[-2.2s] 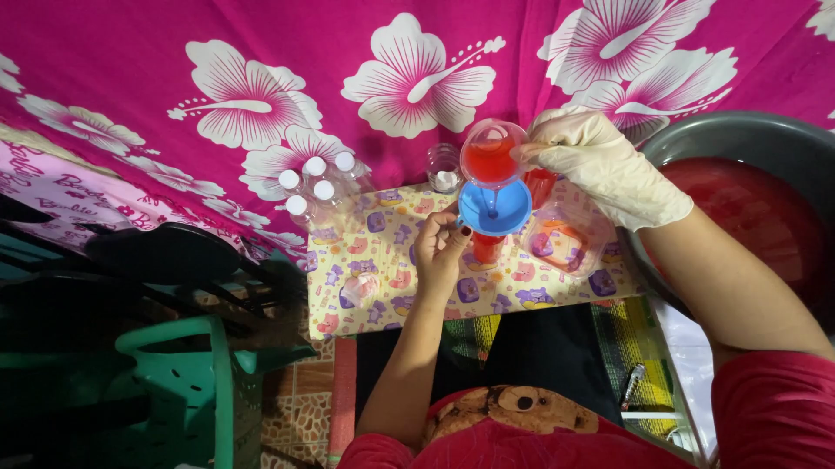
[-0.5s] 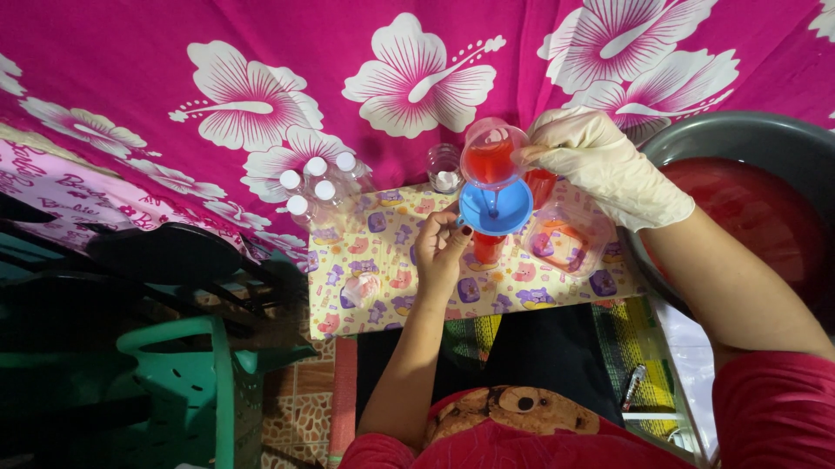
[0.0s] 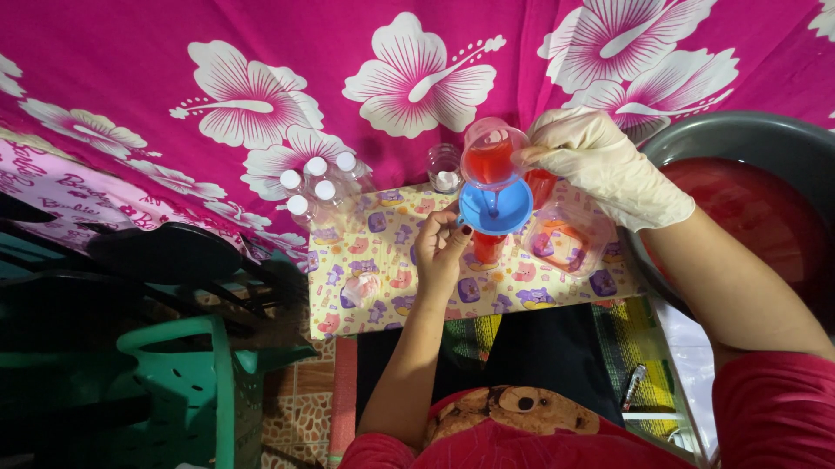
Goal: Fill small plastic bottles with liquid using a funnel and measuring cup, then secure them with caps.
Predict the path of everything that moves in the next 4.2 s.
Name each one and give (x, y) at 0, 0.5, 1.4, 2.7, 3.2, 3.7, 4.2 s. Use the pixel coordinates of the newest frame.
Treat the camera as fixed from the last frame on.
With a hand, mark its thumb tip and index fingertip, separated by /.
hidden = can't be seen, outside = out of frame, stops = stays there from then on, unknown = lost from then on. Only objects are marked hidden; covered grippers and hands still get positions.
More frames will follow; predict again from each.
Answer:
clear plastic measuring cup: (494, 152) (494, 152) (504, 146) (695, 140) (705, 141) stops
blue plastic funnel: (496, 206) (495, 205) (495, 203) (489, 191) (478, 184) stops
left hand: (469, 226)/(460, 223) (469, 224)/(460, 222) (469, 224)/(461, 220) (461, 215)/(457, 214) (450, 201)/(447, 206) stops
right hand: (518, 163)/(532, 173) (517, 161)/(532, 176) (536, 133)/(544, 148) (731, 122)/(726, 133) (740, 127)/(737, 144) stops

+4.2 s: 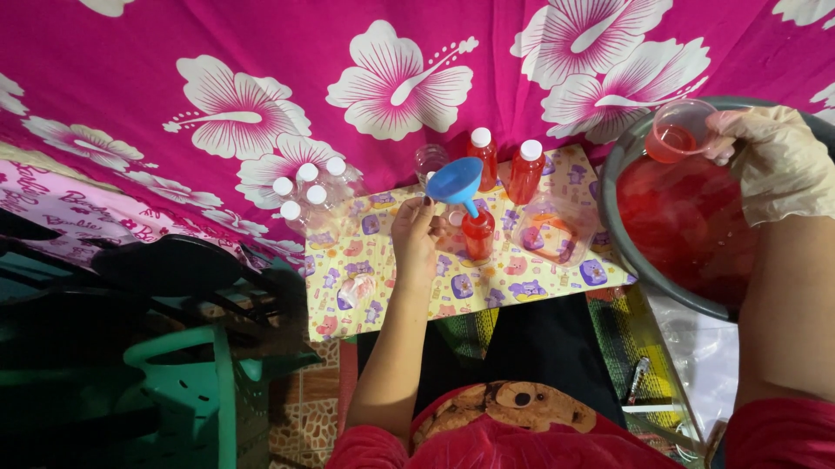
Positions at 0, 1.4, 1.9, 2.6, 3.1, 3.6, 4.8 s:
clear plastic measuring cup: (678, 130) (678, 131) (677, 132) (678, 132) (680, 133) (667, 140) (542, 239)
right hand: (710, 115)/(707, 129) (709, 116)/(706, 130) (708, 115)/(707, 131) (707, 119)/(704, 128) (708, 120)/(708, 132) (697, 127)/(694, 141) (552, 228)/(539, 214)

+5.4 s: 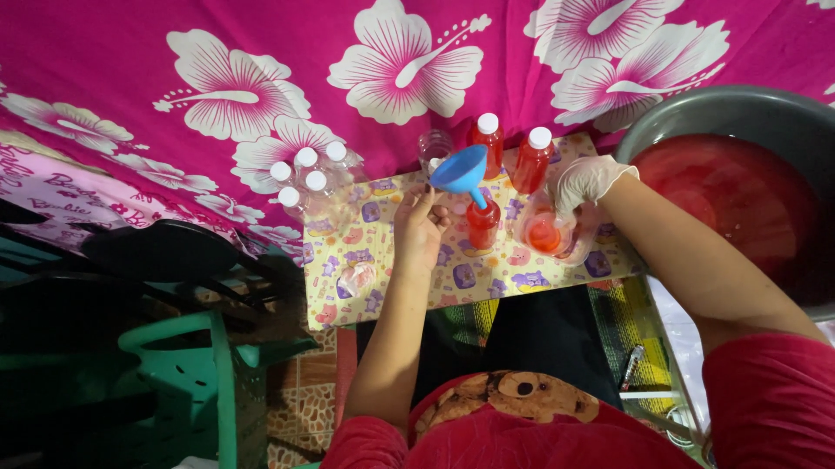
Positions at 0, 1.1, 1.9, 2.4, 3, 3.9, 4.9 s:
clear plastic measuring cup: (547, 229) (563, 235) stops
blue plastic funnel: (461, 171) (519, 174) (562, 220) stops
white bottle cap: (462, 203) (462, 203) (462, 203) (470, 206) (457, 198) (480, 205) (493, 204)
left hand: (431, 183)/(427, 190) (489, 200)/(486, 201) (533, 265)/(535, 247) (473, 207)/(469, 196) (465, 212)/(462, 189) (475, 222)/(484, 191) (493, 220)/(495, 204)
right hand: (538, 198)/(535, 191) (651, 134)/(646, 126) (671, 131)/(685, 135) (703, 105)/(699, 112) (602, 133)/(597, 132) (510, 215)/(495, 201) (507, 185)/(501, 179)

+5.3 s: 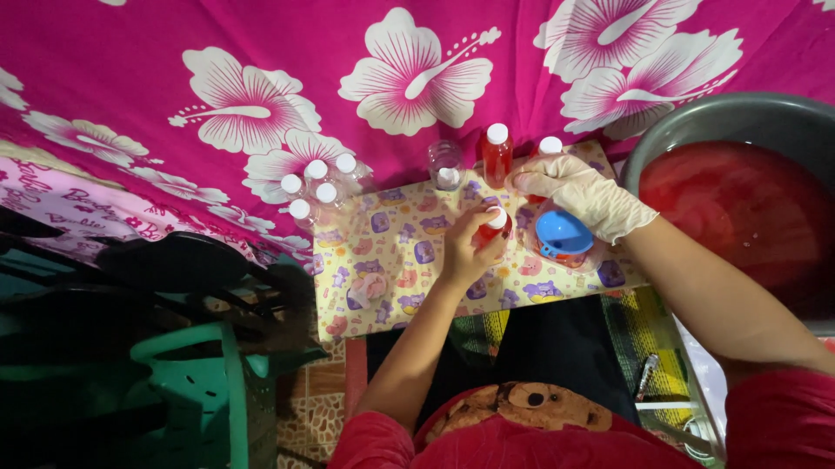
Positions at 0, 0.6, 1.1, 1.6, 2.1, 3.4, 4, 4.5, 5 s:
small bottle of red liquid: (491, 232) (490, 231) (490, 232) (490, 231) (490, 232) hidden hidden hidden (504, 208)
white bottle cap: (496, 216) (494, 216) (494, 219) (494, 220) (493, 219) hidden hidden hidden (506, 190)
left hand: (506, 233)/(500, 216) (502, 222)/(495, 207) (507, 224)/(490, 214) (515, 227)/(489, 212) (502, 223)/(496, 208) (534, 225)/(470, 179) (528, 219)/(470, 179) (520, 223)/(469, 189) (523, 200)/(488, 169)
right hand: (513, 177)/(513, 187) (522, 163)/(522, 176) (531, 147)/(528, 160) (550, 127)/(542, 140) (548, 124)/(539, 137) (473, 240)/(453, 200) (509, 200)/(489, 170) (455, 204)/(446, 160) (562, 106)/(583, 40)

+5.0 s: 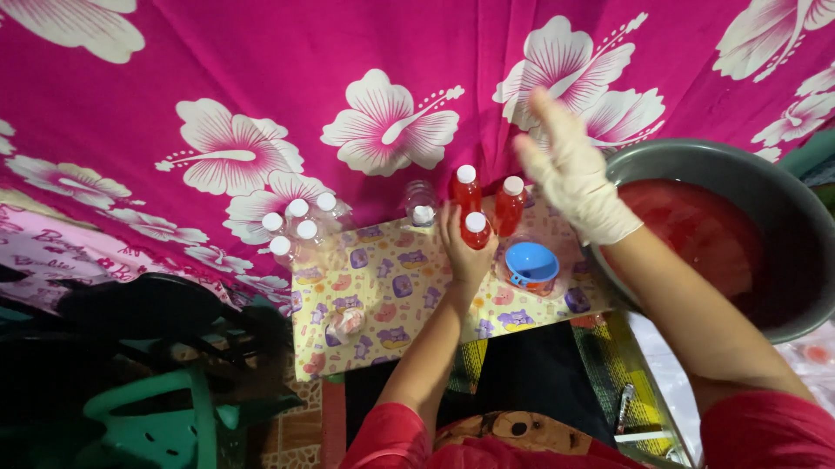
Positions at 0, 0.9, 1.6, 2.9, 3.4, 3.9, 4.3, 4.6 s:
empty clear plastic bottle: (292, 259) (292, 259) (292, 259) (268, 285) (444, 273) (465, 282) stops
white bottle cap: (279, 245) (279, 245) (279, 245) (252, 265) (448, 250) (456, 256) (463, 261) (467, 265)
left hand: (493, 231)/(460, 203) (497, 226)/(463, 209) (458, 250)/(441, 236) (291, 283)/(249, 272) (464, 274)/(441, 240) (490, 287)/(467, 258) stops
right hand: (518, 146)/(531, 93) (531, 181)/(549, 133) (538, 177)/(550, 139) (577, 170)/(564, 175) (574, 166)/(567, 171) (450, 261)/(469, 243) (445, 272)/(453, 249) (455, 280)/(442, 241)

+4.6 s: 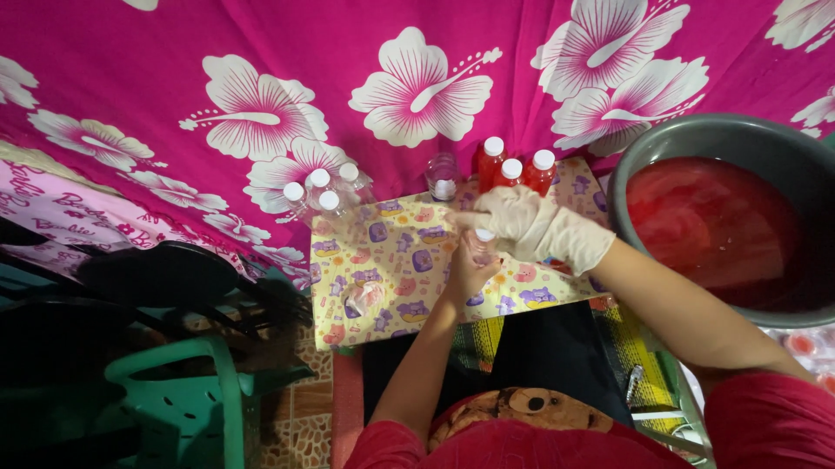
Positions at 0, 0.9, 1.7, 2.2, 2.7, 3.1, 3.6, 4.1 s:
white bottle cap: (484, 233) (485, 230) (476, 224) (416, 243) (416, 257) (416, 268) stops
left hand: (508, 263)/(485, 232) (506, 265)/(469, 213) (482, 234)/(476, 210) (428, 248)/(423, 246) (418, 246)/(400, 245) (424, 269)/(424, 276) (430, 299)/(433, 281) (402, 300)/(419, 282)
right hand: (470, 250)/(458, 209) (498, 231)/(467, 180) (588, 136)/(591, 116) (591, 134)/(596, 114) (592, 131)/(598, 116) (590, 132)/(596, 115) (589, 135)/(593, 121) (588, 134)/(593, 122)

